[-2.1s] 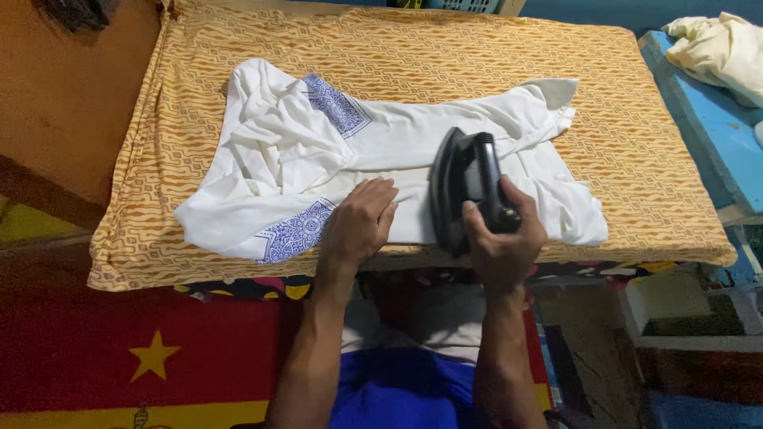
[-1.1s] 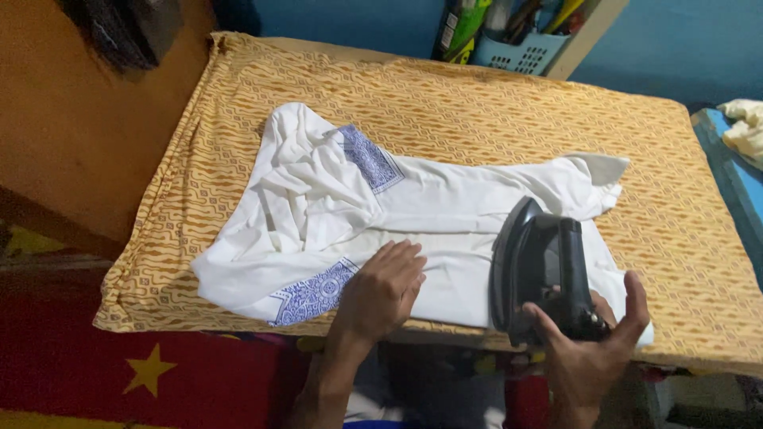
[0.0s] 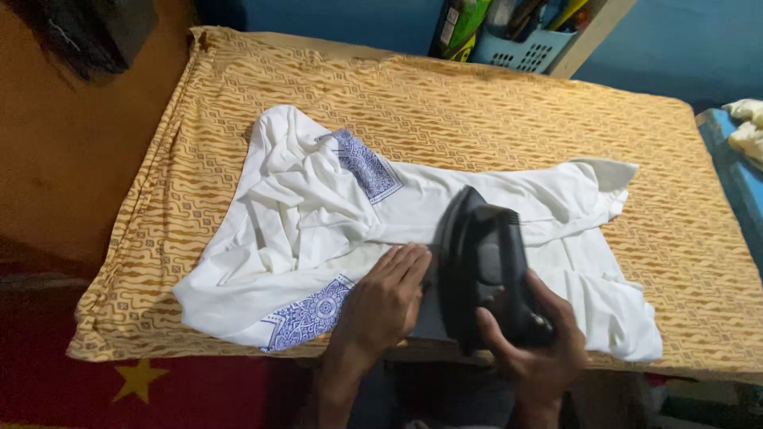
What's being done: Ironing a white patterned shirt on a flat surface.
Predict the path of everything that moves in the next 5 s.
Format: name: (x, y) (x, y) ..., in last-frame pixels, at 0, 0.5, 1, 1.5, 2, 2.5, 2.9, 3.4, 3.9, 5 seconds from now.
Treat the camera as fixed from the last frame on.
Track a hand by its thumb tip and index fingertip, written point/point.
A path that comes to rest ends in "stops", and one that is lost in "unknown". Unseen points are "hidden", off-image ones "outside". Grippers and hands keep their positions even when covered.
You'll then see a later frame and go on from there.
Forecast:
black clothes iron: (486, 269) (478, 263) (481, 271) (516, 267) (480, 267) (546, 280) (470, 273) (548, 281) (468, 268) (495, 270)
left hand: (420, 290)/(426, 254) (413, 291)/(422, 267) (419, 300)/(423, 274) (413, 292)/(409, 267) (412, 292)/(409, 267) (412, 290)/(407, 263) (408, 291)/(408, 259) (408, 289)/(404, 259) (402, 283)/(400, 251) (411, 294)/(404, 258)
right hand: (483, 311)/(533, 275) (458, 307)/(519, 269) (474, 305)/(524, 275) (505, 293)/(560, 271) (474, 301)/(524, 274) (532, 304)/(594, 292) (463, 311)/(510, 280) (535, 310)/(588, 298) (464, 304)/(510, 280) (486, 301)/(539, 272)

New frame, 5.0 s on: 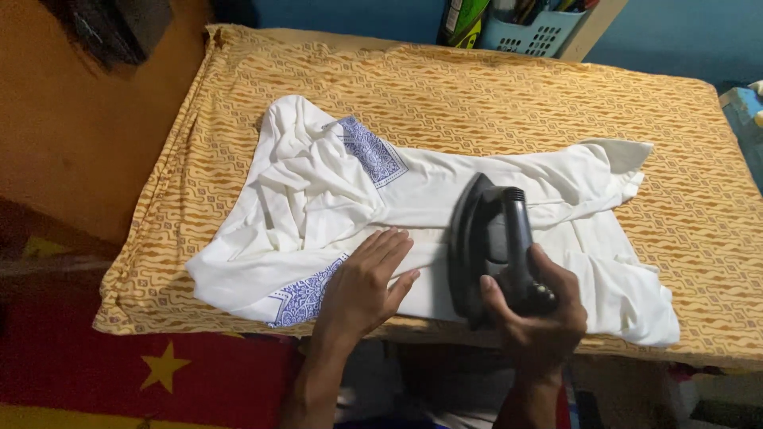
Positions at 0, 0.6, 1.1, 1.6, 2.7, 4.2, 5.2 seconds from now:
black clothes iron: (496, 250) (487, 254) (500, 247) (462, 250) (465, 248) (561, 251) (552, 247)
left hand: (415, 274)/(408, 240) (414, 268)/(411, 240) (387, 258)/(382, 230) (382, 259)/(385, 240) (388, 261)/(393, 242) stops
right hand: (487, 280)/(538, 251) (476, 285)/(525, 261) (494, 275)/(543, 252) (453, 281)/(499, 248) (458, 281)/(499, 248) (549, 269)/(605, 254) (542, 267)/(599, 255)

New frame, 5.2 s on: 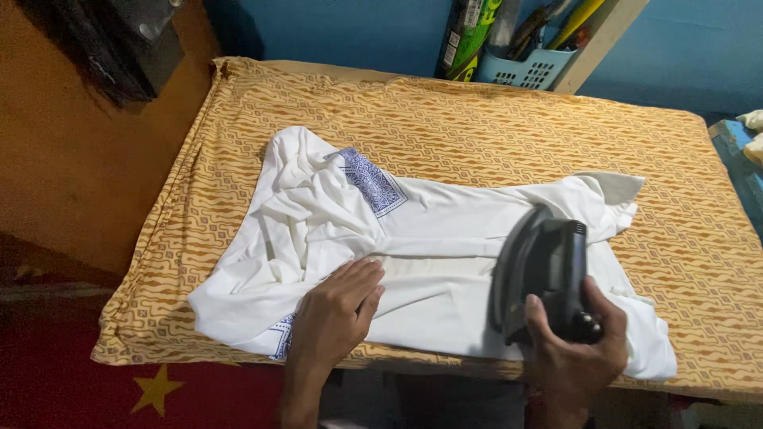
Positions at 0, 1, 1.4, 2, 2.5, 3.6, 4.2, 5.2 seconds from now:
black clothes iron: (542, 276) (476, 273) (538, 286) (468, 282) (604, 303) (677, 311) (703, 305) (703, 305)
white shirt with blue pattern: (420, 256) (420, 256) (420, 256) (420, 256) (420, 256) (420, 256) (436, 273) (462, 267)
left hand: (380, 288)/(380, 268) (379, 293)/(377, 269) (380, 292)/(378, 270) (379, 296)/(377, 272) (379, 293)/(378, 273) (391, 312)/(384, 306) (473, 317)/(470, 294) (464, 304)/(459, 291)
right hand: (534, 297)/(590, 284) (470, 301)/(517, 274) (528, 307)/(585, 292) (466, 315)/(510, 285) (611, 336)/(659, 321) (710, 357)/(711, 337) (569, 313)/(584, 294) (580, 295)/(605, 295)

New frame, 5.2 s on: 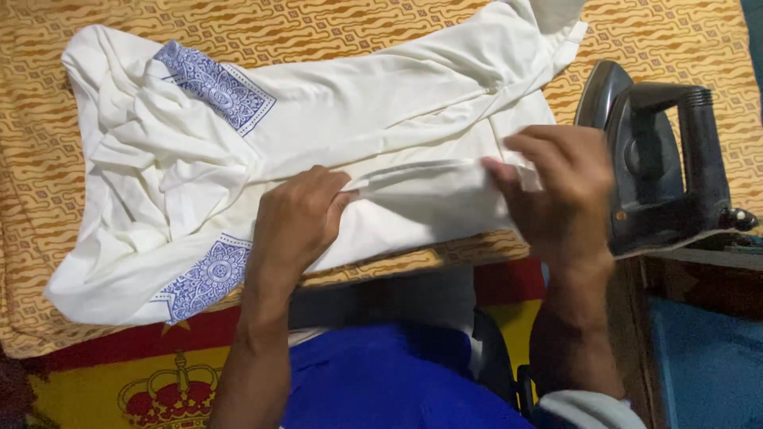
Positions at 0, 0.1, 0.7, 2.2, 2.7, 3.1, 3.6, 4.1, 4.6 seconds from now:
black clothes iron: (653, 157) (653, 157) (660, 155) (637, 125) stops
white shirt with blue pattern: (334, 155) (329, 151) (333, 160) (306, 148) (314, 148) (313, 146) (306, 147) (305, 142) (302, 135)
left hand: (354, 198)/(346, 182) (353, 197)/(346, 182) (474, 214)/(477, 170) (253, 200)/(250, 192) (237, 220)/(218, 203) (215, 214)/(198, 195) (212, 208)/(198, 209) (204, 207)/(188, 195) (233, 155)/(221, 122)
right hand: (486, 164)/(518, 160) (577, 152)/(617, 144) (717, 193)/(733, 164) (505, 153)/(512, 117) (548, 162)/(555, 125) (548, 126)/(568, 96) (564, 117)/(593, 79) (549, 143)/(586, 101) (469, 101)/(459, 72)

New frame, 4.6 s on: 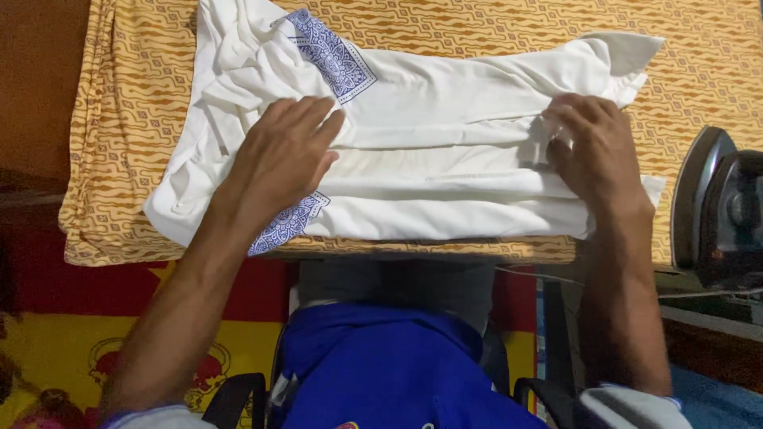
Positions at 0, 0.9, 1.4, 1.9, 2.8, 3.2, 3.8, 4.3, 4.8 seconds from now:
white shirt with blue pattern: (399, 145) (409, 144) (412, 142) (416, 139) (418, 119) (425, 121) (408, 120) (426, 112) (412, 148)
left hand: (332, 151)/(330, 120) (299, 44)/(296, 22) unknown
right hand: (549, 144)/(547, 117) (587, 75)/(584, 71) unknown

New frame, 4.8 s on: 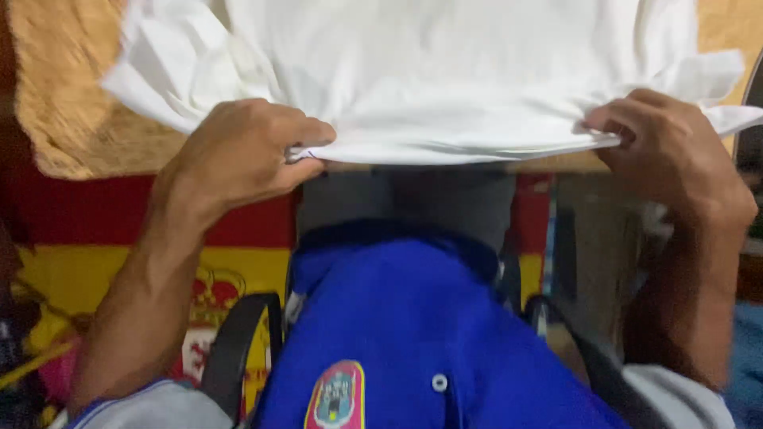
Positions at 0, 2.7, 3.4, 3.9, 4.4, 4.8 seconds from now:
white shirt with blue pattern: (429, 72) (209, 7) (353, 7) (454, 6) (463, 8) (464, 20)
left hand: (320, 168)/(328, 139) (59, 116)/(59, 101) unknown

